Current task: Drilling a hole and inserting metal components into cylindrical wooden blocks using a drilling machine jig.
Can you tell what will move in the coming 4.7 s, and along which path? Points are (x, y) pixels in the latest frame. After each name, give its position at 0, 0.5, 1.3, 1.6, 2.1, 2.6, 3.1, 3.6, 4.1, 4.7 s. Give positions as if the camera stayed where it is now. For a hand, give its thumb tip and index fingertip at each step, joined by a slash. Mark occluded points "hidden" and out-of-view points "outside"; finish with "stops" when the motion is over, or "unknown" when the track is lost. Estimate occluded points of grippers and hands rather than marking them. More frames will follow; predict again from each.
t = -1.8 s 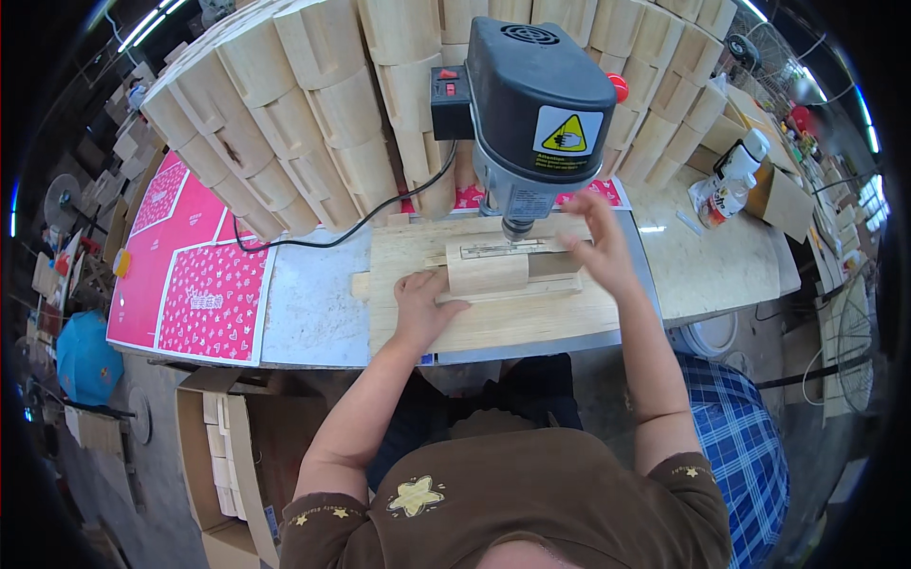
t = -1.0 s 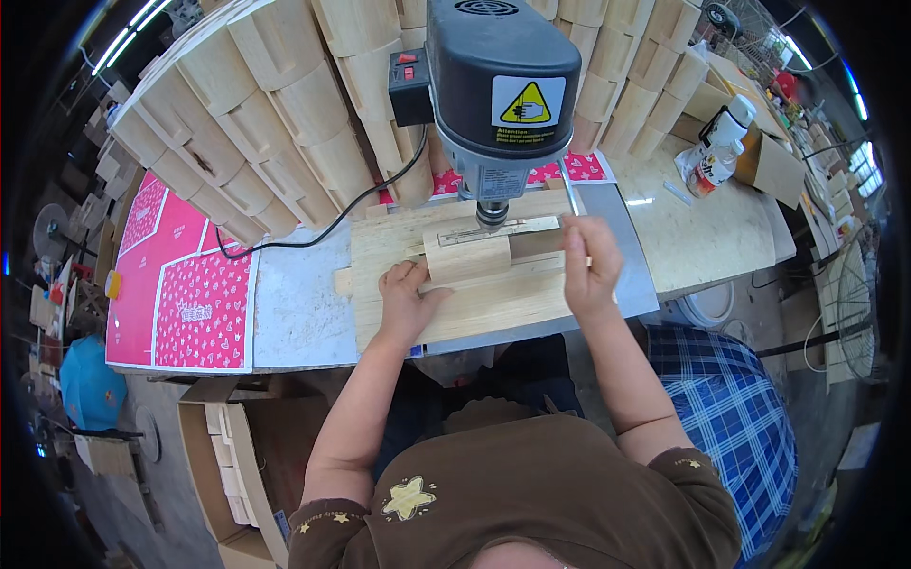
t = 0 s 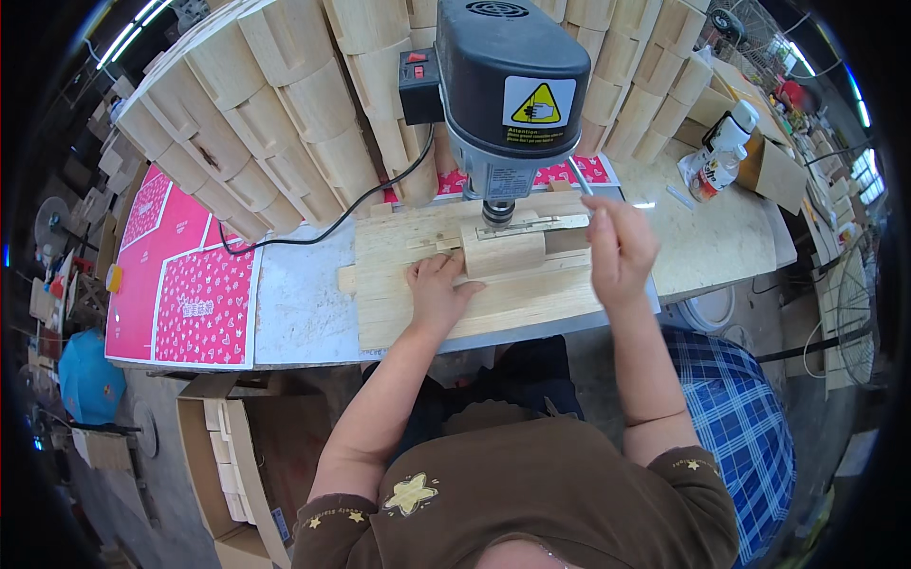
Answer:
grooved cylindrical wooden block: (503, 248) (501, 244) (395, 267) (407, 292) (499, 264) (476, 248) (475, 249) (472, 250) (505, 245) (507, 244)
wooden drilling jig: (554, 245) (551, 241) (518, 254) (529, 257) (549, 263) (527, 246) (527, 248) (524, 247) (557, 245) (553, 242)
drill press feed lever with red knob: (612, 232) (632, 139) (594, 58) (594, 58) (594, 58) (594, 58) (613, 67) (582, 245) (597, 53) (583, 235)
left hand: (478, 288)/(463, 255) (481, 287)/(462, 254) (382, 293)/(373, 279) (371, 277)/(376, 296) (460, 285)/(448, 266) (457, 291)/(442, 257) (454, 293)/(443, 264) (452, 289)/(442, 265) (481, 284)/(469, 255) (482, 285)/(469, 251)
right hand: (594, 210)/(583, 206) (598, 116)/(600, 125) (551, 244)/(557, 225) unknown

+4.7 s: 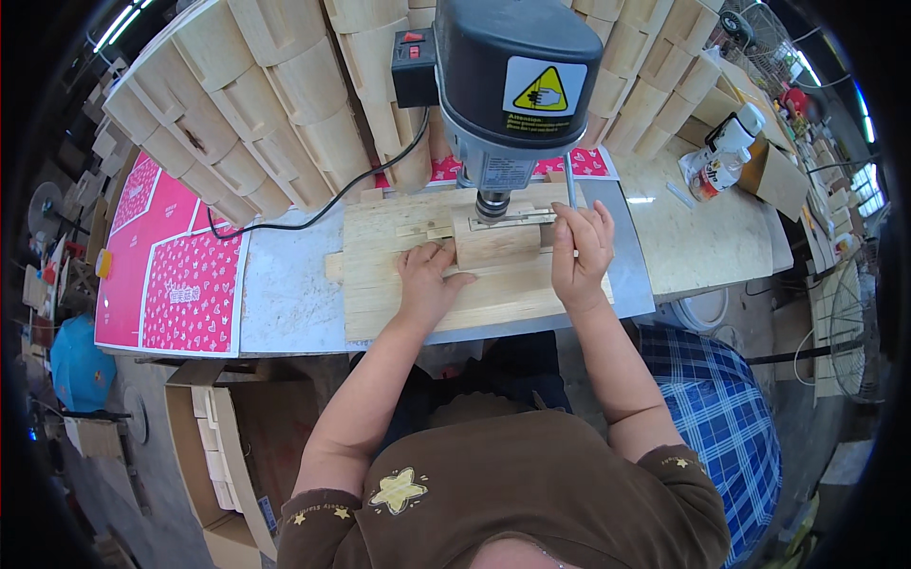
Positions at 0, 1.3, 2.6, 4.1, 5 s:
grooved cylindrical wooden block: (497, 238) (314, 312) (216, 413) hidden hidden
grooved cylindrical wooden block: (131, 111) (131, 111) (131, 111) (94, 157) (420, 294)
wooden drilling jig: (545, 236) (494, 279) (535, 269) (490, 288) (508, 286)
drill press feed lever with red knob: (578, 233) hidden hidden (600, 48) (600, 48)
left hand: (470, 278)/(458, 244) (287, 332)/(297, 319) (220, 417)/(227, 426) (115, 156)/(83, 164) (397, 325)/(412, 257)
right hand: (562, 221)/(560, 210) (554, 266)/(560, 241) (586, 266)/(596, 238) (539, 286)/(553, 257) (545, 268)/(555, 246)

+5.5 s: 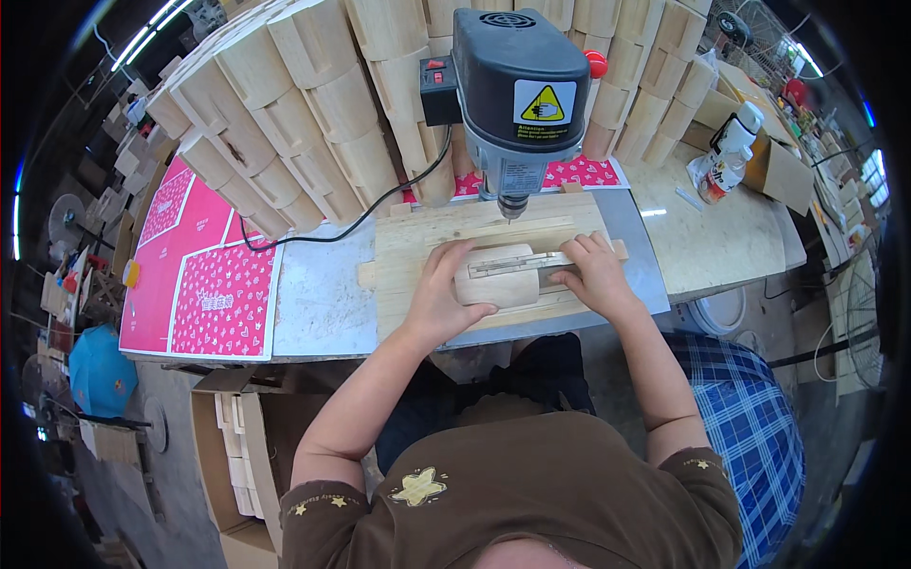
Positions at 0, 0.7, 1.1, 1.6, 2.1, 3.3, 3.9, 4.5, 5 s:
grooved cylindrical wooden block: (497, 277) (424, 289) (311, 308) (364, 321) (354, 320) (326, 268) (282, 278) (455, 295) (495, 283)
wooden drilling jig: (547, 277) (518, 286) (523, 290) (504, 301) (504, 301) (529, 295) (484, 340) (530, 289) (541, 278)
left hand: (490, 308)/(475, 245) (402, 326)/(394, 262) (290, 349)/(279, 307) (338, 374)/(333, 343) (345, 365)/(313, 323) (340, 307)/(292, 256) (283, 331)/(227, 297) (444, 338)/(419, 277) (488, 323)/(457, 252)
right hand: (557, 277)/(568, 256) (570, 277)/(578, 255) (575, 282)/(580, 257) (384, 337)/(388, 324) (455, 345)/(457, 342) (588, 292)/(590, 270) (574, 356)/(556, 340) (576, 278)/(578, 256) (559, 278)/(558, 253)

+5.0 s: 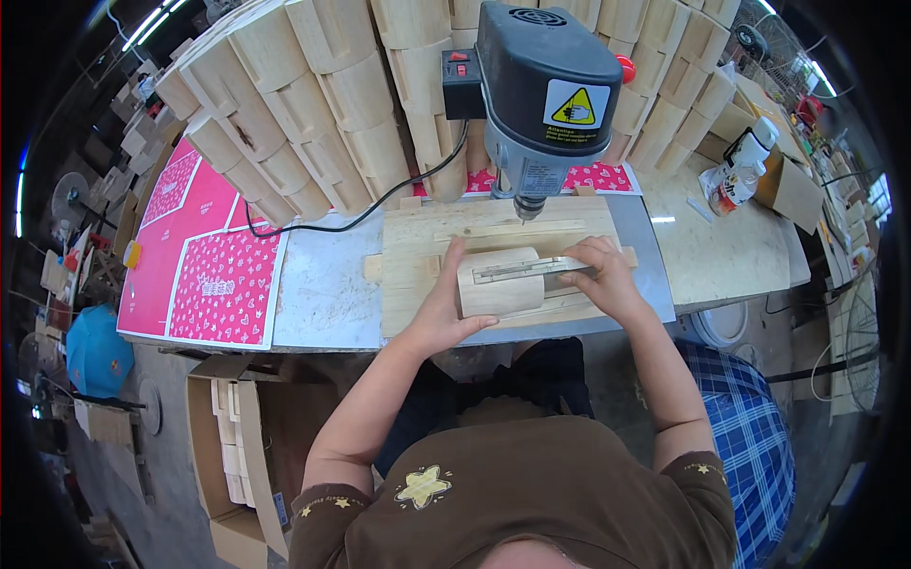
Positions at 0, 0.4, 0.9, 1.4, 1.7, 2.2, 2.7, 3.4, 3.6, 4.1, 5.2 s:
grooved cylindrical wooden block: (501, 282) (516, 252) (500, 247) (500, 248) (500, 248) (511, 249) (524, 246) (530, 245) (526, 245) (428, 265) (506, 245)
wooden drilling jig: (552, 282) (563, 255) (548, 247) (549, 247) (551, 246) (561, 245) (573, 243) (582, 243) (577, 243) (544, 253) (553, 246)
drill press feed lever with red knob: (625, 70) (625, 70) (625, 70) (669, 149) (619, 247) (649, 101) (648, 213) (633, 67) (624, 69) stops
left hand: (494, 324)/(466, 249) (499, 303)/(474, 257) (477, 289)/(460, 252) (478, 287)/(463, 255) (478, 287)/(464, 255) (489, 285)/(476, 255) (501, 283)/(486, 252) (510, 281)/(495, 251) (506, 278)/(498, 250) (415, 287)/(408, 283) (480, 293)/(465, 249)
right hand: (568, 281)/(569, 256) (584, 255)/(590, 228) (596, 197)/(607, 161) (643, 128)/(639, 134) (602, 232)/(599, 225) (629, 86)/(632, 99) (628, 188)/(622, 195) (619, 53)/(615, 64) (610, 110)/(600, 103) (580, 246)/(587, 230) (559, 246)/(564, 196)

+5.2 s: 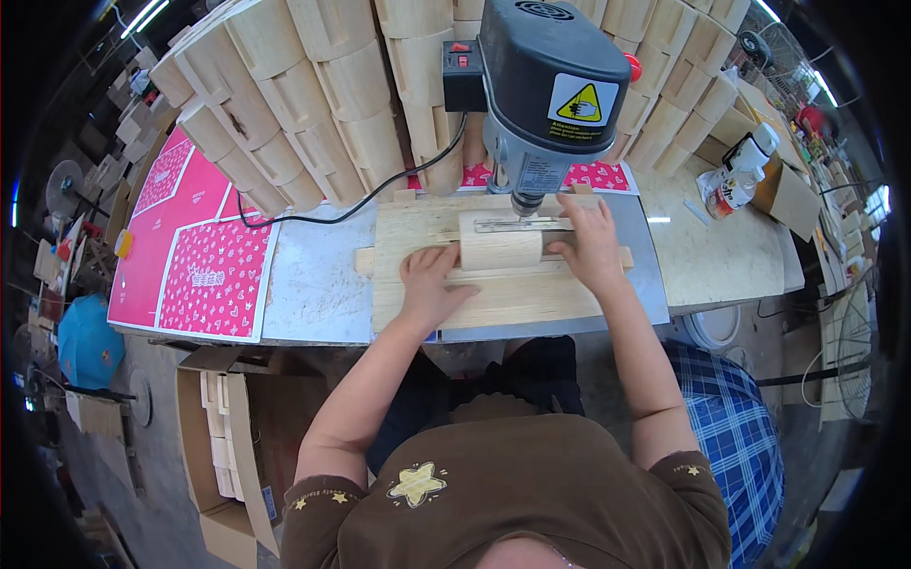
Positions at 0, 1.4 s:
drill press feed lever with red knob: (632, 67) (654, 207)
right hand: (555, 244)/(561, 193) (622, 178)/(622, 183)

